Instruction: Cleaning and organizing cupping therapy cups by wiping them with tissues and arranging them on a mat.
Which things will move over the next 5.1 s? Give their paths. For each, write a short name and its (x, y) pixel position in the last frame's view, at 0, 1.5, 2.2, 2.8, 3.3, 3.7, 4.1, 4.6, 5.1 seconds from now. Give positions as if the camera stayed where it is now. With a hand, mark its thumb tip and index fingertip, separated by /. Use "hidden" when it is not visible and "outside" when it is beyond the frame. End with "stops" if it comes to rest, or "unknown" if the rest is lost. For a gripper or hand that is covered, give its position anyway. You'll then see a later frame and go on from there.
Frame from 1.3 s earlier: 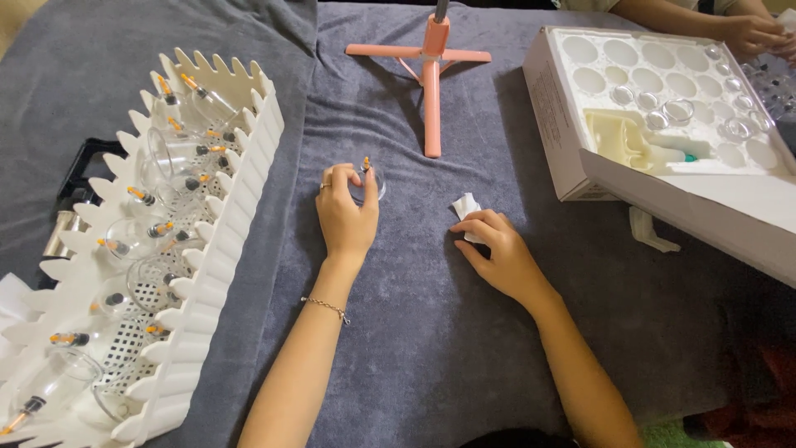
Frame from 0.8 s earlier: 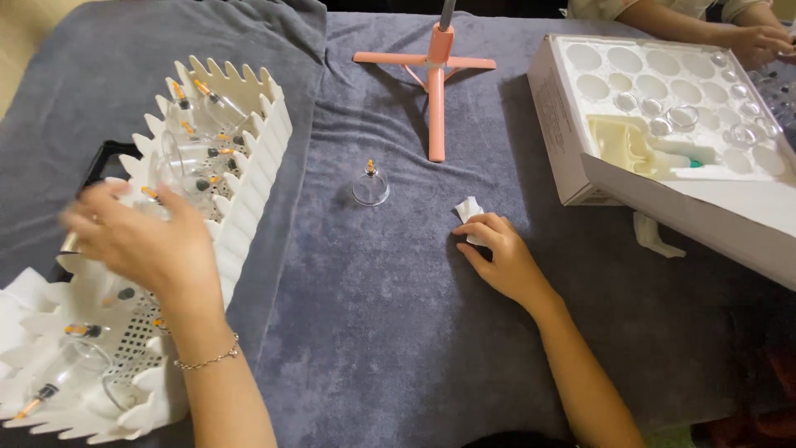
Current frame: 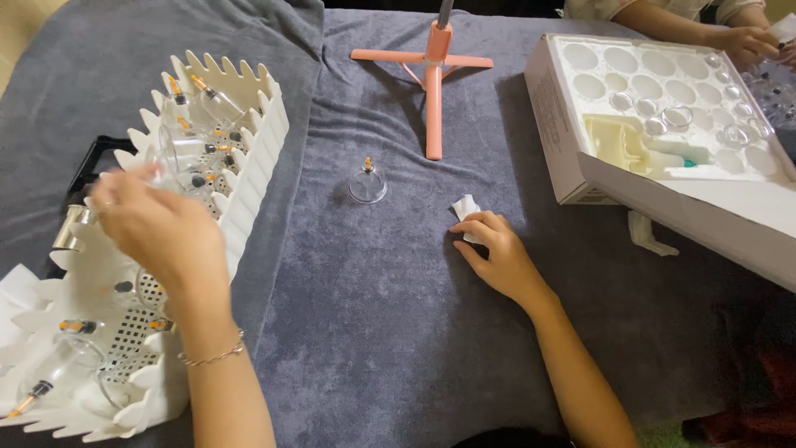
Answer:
medium clear cupping cup with orange valve: (147, 178) (440, 241) (446, 243) (448, 307) outside outside outside outside outside
crumpled white tissue: (466, 212) (460, 249) (449, 247) (452, 314) outside outside outside outside outside
left hand: (156, 197)/(163, 170) (434, 261)/(455, 230) (442, 263)/(459, 228) (454, 334)/(451, 295) outside outside outside outside outside
right hand: (461, 249)/(453, 234) (463, 247)/(455, 241) (457, 257)/(447, 245) (460, 354)/(455, 335) outside outside outside outside outside

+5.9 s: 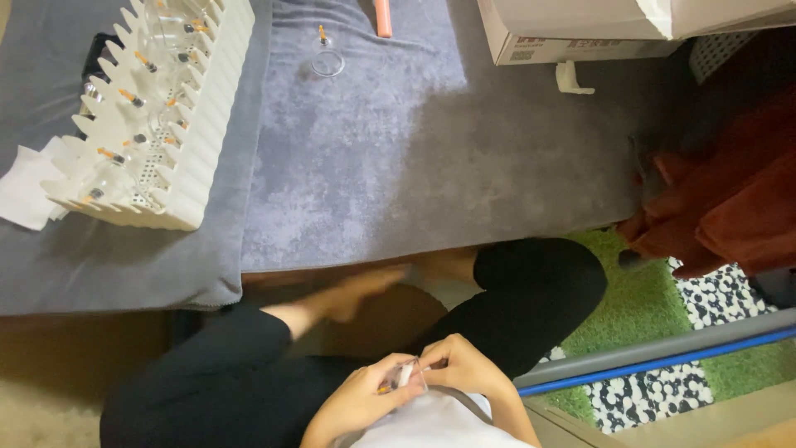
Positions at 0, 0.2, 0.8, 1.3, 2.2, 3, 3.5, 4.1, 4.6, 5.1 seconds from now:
medium clear cupping cup with orange valve: (402, 377) (409, 370) (417, 379) (397, 274) (374, 109) (378, 107) (375, 108) (388, 95) (369, 92) (335, 98)
crumpled white tissue: (405, 375) (411, 369) (416, 375) (405, 274) (374, 100) (376, 99) (373, 105) (387, 84) (376, 95) (376, 100)
left hand: (413, 392)/(414, 369) (423, 387)/(422, 364) (430, 404)/(421, 356) (388, 295)/(406, 249) (381, 100)/(383, 102) (391, 107)/(379, 82) (382, 106)/(374, 87) (390, 112)/(377, 85) (376, 104)/(357, 76) (349, 93)/(316, 69)
right hand: (420, 383)/(410, 376) (428, 378)/(419, 372) (427, 379)/(416, 371) (402, 285)/(391, 278) (376, 114)/(373, 118) (386, 104)/(377, 107) (393, 108)/(377, 112) (406, 80)/(386, 95) (383, 102)/(379, 99) (386, 107)/(383, 96)

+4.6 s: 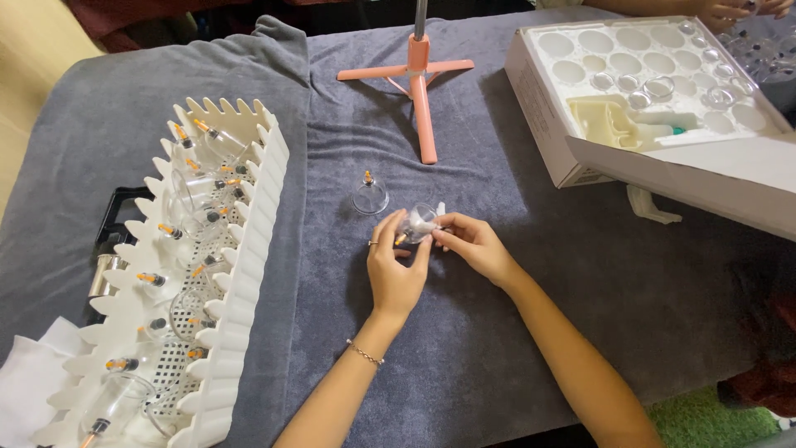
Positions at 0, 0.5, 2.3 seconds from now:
medium clear cupping cup with orange valve: (418, 224) (378, 232) (386, 224)
left hand: (430, 241)/(406, 212) (395, 229)/(356, 207) unknown

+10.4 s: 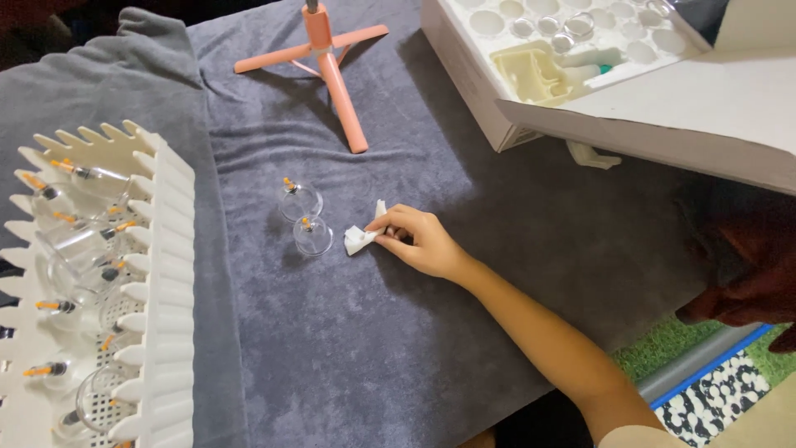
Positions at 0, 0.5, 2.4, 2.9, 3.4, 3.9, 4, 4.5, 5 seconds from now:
small clear cupping cup with orange valve: hidden hidden hidden hidden hidden (96, 356) (62, 362) (379, 237) (374, 232)
crumpled white tissue: (361, 236) (362, 234) (364, 234) (363, 238) (360, 240) (362, 239) (362, 240) (389, 223) (387, 227)

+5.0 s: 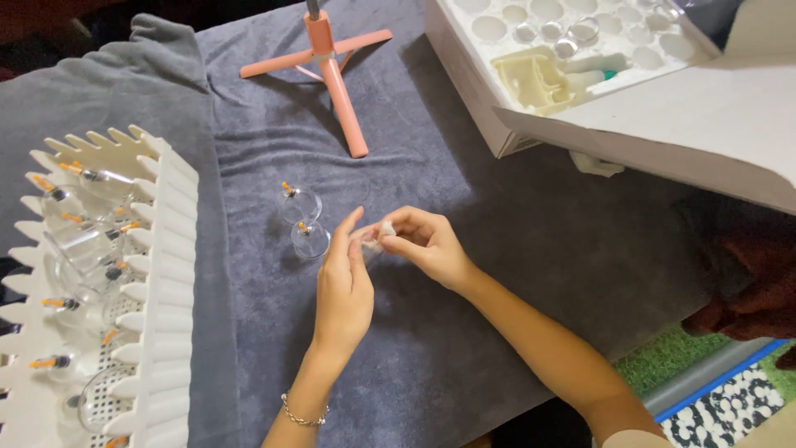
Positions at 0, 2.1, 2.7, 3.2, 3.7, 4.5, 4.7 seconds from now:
small clear cupping cup with orange valve: (368, 239) hidden hidden hidden hidden (360, 257) (366, 258)
crumpled white tissue: (383, 233) (358, 234) (358, 238) (364, 270) (363, 263) (361, 252) (368, 258)
left hand: (355, 241)/(364, 206) (367, 241)/(378, 244) (368, 239)/(379, 255) (371, 242)/(379, 251) (365, 244)/(377, 252) (352, 231)/(379, 251) (361, 237)/(383, 257)
right hand: (383, 241)/(380, 231) outside (358, 167)/(350, 142) unknown

